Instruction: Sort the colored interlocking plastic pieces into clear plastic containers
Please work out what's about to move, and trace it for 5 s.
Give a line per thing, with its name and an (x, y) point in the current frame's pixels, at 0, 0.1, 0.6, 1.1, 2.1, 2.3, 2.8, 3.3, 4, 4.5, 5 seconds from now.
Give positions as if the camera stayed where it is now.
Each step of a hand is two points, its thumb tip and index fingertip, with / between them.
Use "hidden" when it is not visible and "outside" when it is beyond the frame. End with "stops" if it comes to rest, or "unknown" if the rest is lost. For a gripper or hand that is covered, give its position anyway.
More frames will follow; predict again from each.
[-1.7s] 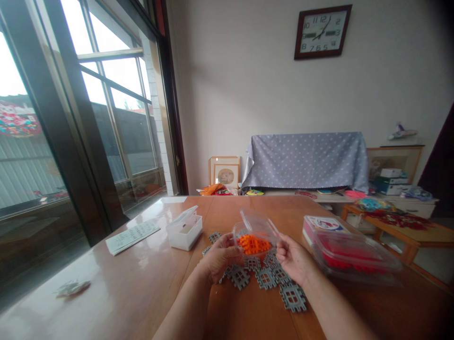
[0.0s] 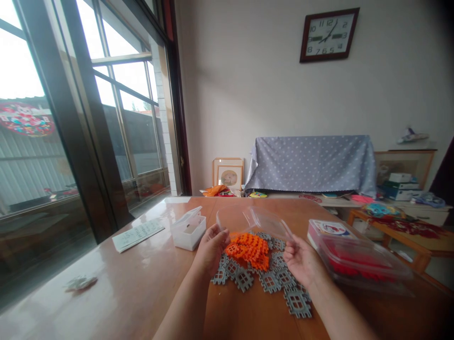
clear plastic container: (234, 225) (234, 226) (251, 239) (252, 240) (252, 241) (250, 241) (212, 250) (178, 265) (185, 279) (179, 276) (170, 284)
clear plastic lid: (270, 225) (270, 225) (256, 230) (255, 232) (253, 232) (251, 233) (213, 243) (177, 259) (185, 273) (178, 269) (169, 275)
left hand: (228, 230)/(222, 224) (229, 231)/(224, 227) (237, 236)/(234, 236) (236, 236)/(233, 239) (237, 238)/(235, 241) (233, 238)/(233, 242) (192, 256)/(193, 259) (158, 276)/(151, 280) (151, 289)/(136, 283) (146, 295)/(133, 277) (140, 291)/(135, 271)
right hand: (290, 236)/(290, 234) (290, 235)/(289, 232) (282, 236)/(279, 235) (280, 237)/(278, 235) (277, 237)/(272, 236) (278, 236)/(271, 237) (276, 239)/(269, 238) (273, 244)/(268, 241) (272, 244)/(269, 242) (271, 246)/(267, 244) (273, 248)/(268, 248)

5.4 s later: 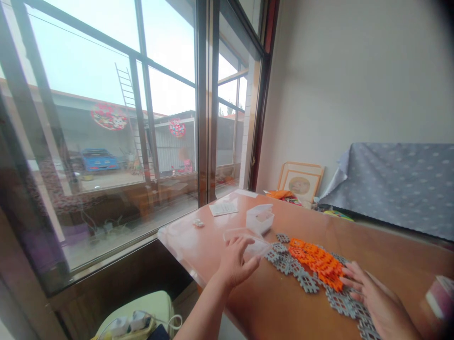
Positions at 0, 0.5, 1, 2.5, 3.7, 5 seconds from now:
clear plastic container: (248, 246) (245, 241) (239, 236) stops
clear plastic lid: (248, 240) (245, 236) (239, 231) stops
left hand: (257, 259)/(258, 247) (252, 250)/(258, 248) (248, 242)/(254, 234) (346, 282)/(325, 242) (348, 261)/(334, 238) unknown
right hand: (353, 267)/(345, 267) (353, 265)/(345, 265) (353, 265)/(344, 266) (371, 270)/(371, 265) (375, 267)/(371, 266) unknown

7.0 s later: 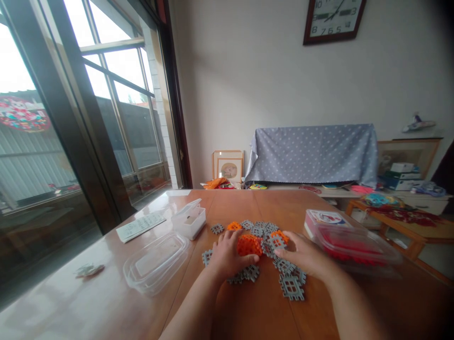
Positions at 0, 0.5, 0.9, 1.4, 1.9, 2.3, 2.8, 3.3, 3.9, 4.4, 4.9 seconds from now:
bunch of orange interlocking pieces: (249, 244) (256, 248) (250, 245) (252, 247) (255, 242) (255, 240) stops
bunch of gray interlocking pieces: (266, 258) (260, 264) (259, 266) (260, 265) (262, 264) (267, 261) stops
left hand: (257, 259)/(245, 232) (250, 264)/(254, 244) (240, 246)/(238, 228) (237, 244)/(229, 228) (251, 256)/(249, 243) (251, 249)/(249, 238) stops
right hand: (278, 248)/(282, 232) (267, 263)/(256, 236) (271, 238)/(267, 238) (278, 230)/(276, 223) (275, 232)/(271, 226) (277, 231)/(274, 221) (276, 212)/(280, 201) (321, 208)/(326, 200) (363, 239)/(378, 229) (344, 243)/(359, 232) (350, 251)/(347, 241)

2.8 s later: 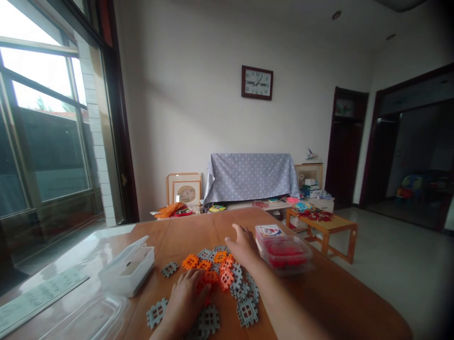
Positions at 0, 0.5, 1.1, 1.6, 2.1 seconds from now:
right hand: (230, 237)/(233, 225) (263, 227)/(266, 219) (292, 247)/(300, 236) (282, 254)/(290, 241) (286, 260)/(284, 251)

